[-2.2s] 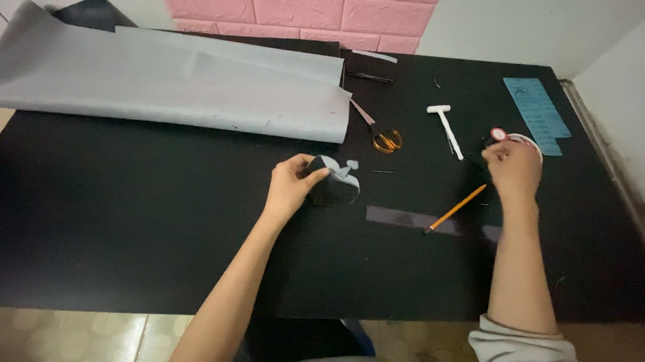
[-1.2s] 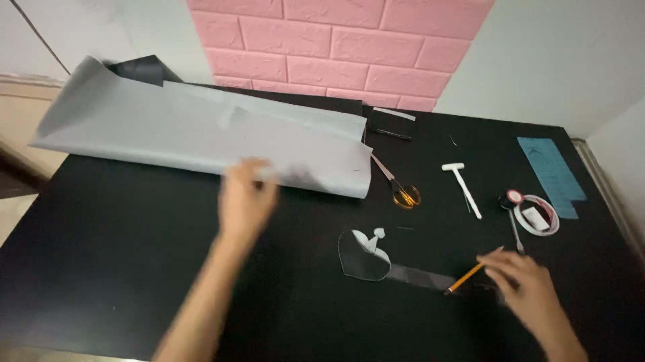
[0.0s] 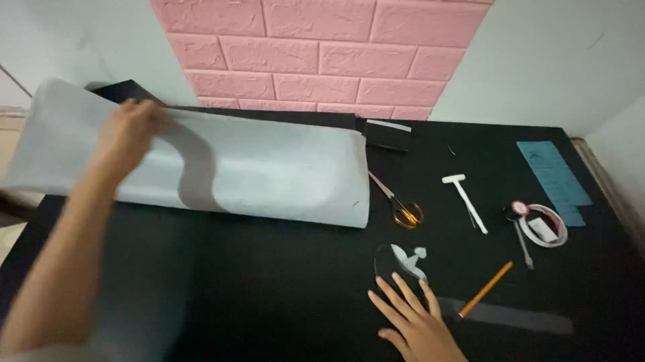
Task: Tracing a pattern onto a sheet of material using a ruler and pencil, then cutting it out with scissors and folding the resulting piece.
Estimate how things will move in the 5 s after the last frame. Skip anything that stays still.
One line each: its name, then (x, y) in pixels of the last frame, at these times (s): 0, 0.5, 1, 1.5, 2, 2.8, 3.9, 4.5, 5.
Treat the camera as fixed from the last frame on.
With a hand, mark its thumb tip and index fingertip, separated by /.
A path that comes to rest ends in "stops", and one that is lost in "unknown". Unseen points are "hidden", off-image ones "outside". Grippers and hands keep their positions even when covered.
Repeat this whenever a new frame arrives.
large grey and black leather sheet: (197, 161) (155, 217) (109, 237) (143, 206) (154, 200) (154, 200) (154, 200) (154, 200) (152, 207)
clear purple ruler: (504, 316) (504, 316) (504, 316) (504, 316) (504, 316) (504, 316) outside (376, 291) (398, 270)
orange pencil: (485, 291) (485, 291) (485, 291) (485, 291) (485, 291) (485, 291) outside (460, 319) (450, 290)
heart-shaped black and grey leather piece: (400, 266) (400, 266) (400, 266) (400, 266) (400, 266) (400, 266) (400, 266) (400, 266) (441, 257)
left hand: (146, 127)/(161, 122) (110, 290)/(137, 277) (236, 342)/(246, 313) (328, 245)/(318, 210) (331, 263)/(317, 229) outside/(430, 338) outside (261, 250)/(258, 217) (249, 258)/(239, 224)
right hand: (378, 334)/(368, 293) (386, 309)/(376, 276) (476, 322)/(469, 289) (516, 326)/(509, 294) (438, 238)/(436, 232) (496, 312)/(462, 291) outside (436, 322)/(416, 292) (425, 293)/(405, 255)

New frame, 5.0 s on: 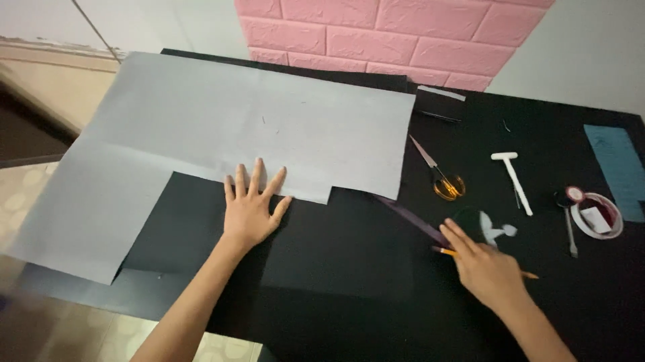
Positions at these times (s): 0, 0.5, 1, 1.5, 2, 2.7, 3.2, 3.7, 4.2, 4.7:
large grey and black leather sheet: (207, 141) (210, 178) (209, 183) (212, 177) stops
clear purple ruler: (435, 234) (486, 214) (461, 232) (463, 232) (438, 236) stops
orange pencil: (486, 262) (549, 275) (532, 274) (538, 262) (520, 252) stops
heart-shaped black and grey leather piece: (482, 229) (482, 239) (502, 221) (510, 206) stops
left hand: (290, 201)/(284, 168) (312, 243)/(301, 207) (317, 248)/(301, 210) (354, 245)/(341, 209) (377, 258)/(376, 228) stops
right hand: (456, 263)/(443, 224) (528, 267)/(513, 228) (493, 271)/(478, 233) (500, 265)/(479, 226) (487, 259)/(462, 229) stops

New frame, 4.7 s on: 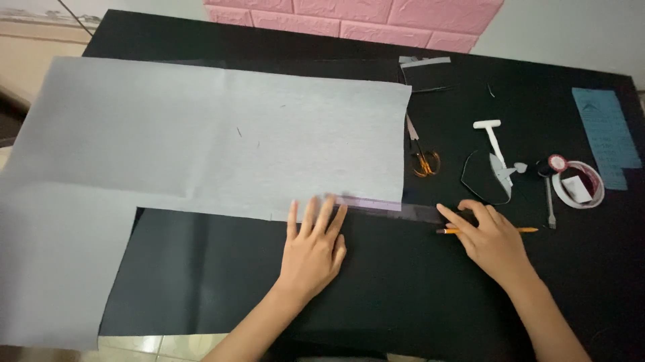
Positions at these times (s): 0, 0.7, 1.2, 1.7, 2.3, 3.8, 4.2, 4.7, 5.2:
orange pencil: (488, 230) (403, 179) (388, 183) (385, 183) (395, 185) (381, 177) (405, 176) (450, 185) (482, 211)
left hand: (344, 236)/(345, 205) (348, 243)/(345, 208) (351, 246)/(343, 211) (353, 247)/(343, 211) (354, 243)/(341, 218) (350, 243)/(343, 209) (351, 245)/(344, 210) (349, 246)/(344, 211) (343, 246)/(342, 212)
right hand: (462, 235)/(441, 205) (391, 166)/(375, 167) (355, 172)/(360, 189) (350, 173)/(358, 190) (359, 177)/(370, 193) (341, 178)/(351, 189) (366, 181)/(379, 192) (403, 187)/(417, 201) (441, 194)/(434, 186)

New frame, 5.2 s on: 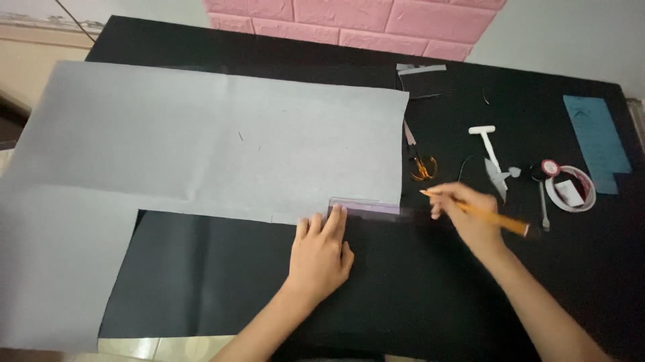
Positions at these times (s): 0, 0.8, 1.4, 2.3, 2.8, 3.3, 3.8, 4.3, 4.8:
clear purple ruler: (413, 215) (469, 284) (512, 261) stops
orange pencil: (478, 212) (495, 332) (486, 268) (456, 245) stops
orange-handled scissors: (416, 154) (416, 154) (416, 154) (417, 156) (520, 187) (462, 202) (450, 195) stops
left hand: (343, 247)/(342, 213) (302, 271)/(296, 238) (281, 244)/(277, 232) (352, 226)/(339, 217) (393, 195)/(398, 199) (392, 202)/(394, 206) stops
right hand: (438, 196)/(431, 188) (480, 318)/(475, 300) (472, 245)/(478, 231) (416, 170)/(422, 165) (523, 208)/(520, 211) (472, 214)/(488, 220) (455, 206)/(473, 209) stops

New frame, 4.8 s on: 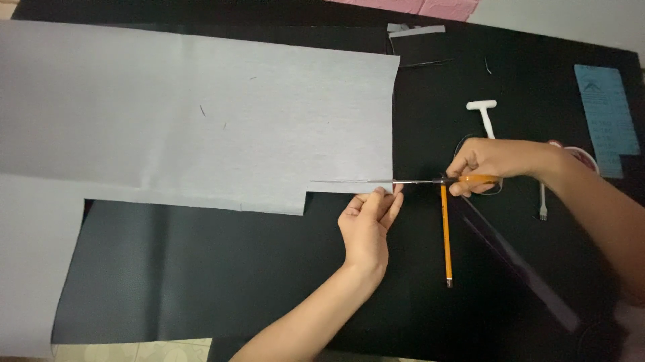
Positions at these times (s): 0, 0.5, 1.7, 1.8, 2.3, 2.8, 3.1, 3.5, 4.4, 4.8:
orange-handled scissors: (443, 180) (443, 183) (428, 180) (421, 180) (425, 181) (425, 182) (415, 183) (402, 182) (403, 184) (381, 180)
left hand: (380, 188)/(379, 200) (380, 189)/(380, 199) (368, 187)/(368, 189) (369, 187)/(369, 188) (371, 188)/(369, 185) (361, 182)/(363, 189) (349, 187)/(349, 191) (349, 184)/(349, 189) (332, 184)/(332, 192) (330, 184)/(330, 194)
right hand: (450, 195)/(466, 197) (453, 197)/(467, 200) (430, 200)/(454, 197) (425, 197)/(449, 195) (427, 198)/(452, 195) (425, 200)/(450, 201) (417, 199)/(441, 200) (404, 199)/(430, 197) (405, 199)/(430, 199) (385, 195)/(409, 194)

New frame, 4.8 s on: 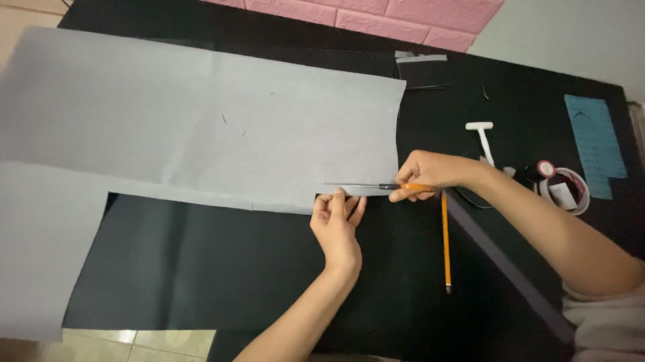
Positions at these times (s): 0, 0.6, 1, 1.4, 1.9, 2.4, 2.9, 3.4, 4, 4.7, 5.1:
orange-handled scissors: (387, 186) (385, 186) (382, 187) (421, 200) (410, 284) (378, 313) (317, 250) (311, 238) (314, 237) (340, 272) (422, 278)
narrow grey and black leather strip: hidden hidden hidden (358, 194) (354, 202) (363, 193) (361, 169) (363, 186) (361, 186) (363, 183) (352, 246)
left hand: (340, 188)/(339, 198) (339, 189)/(339, 197) (340, 188)/(340, 197) (339, 193)/(339, 202) (319, 186)/(317, 162) (335, 187)/(333, 189) (340, 178)/(338, 173) (341, 180)/(341, 172) (342, 176)/(342, 172) (344, 186)/(329, 182) (333, 243)/(329, 239)
right hand: (389, 202)/(411, 202) (388, 202)/(413, 201) (384, 202)/(412, 201) (421, 217)/(442, 218) (395, 300)/(429, 329) (359, 336)/(378, 357) (301, 272)/(316, 290) (301, 255)/(310, 277) (305, 253)/(312, 271) (325, 287)/(350, 321) (407, 294)/(432, 331)

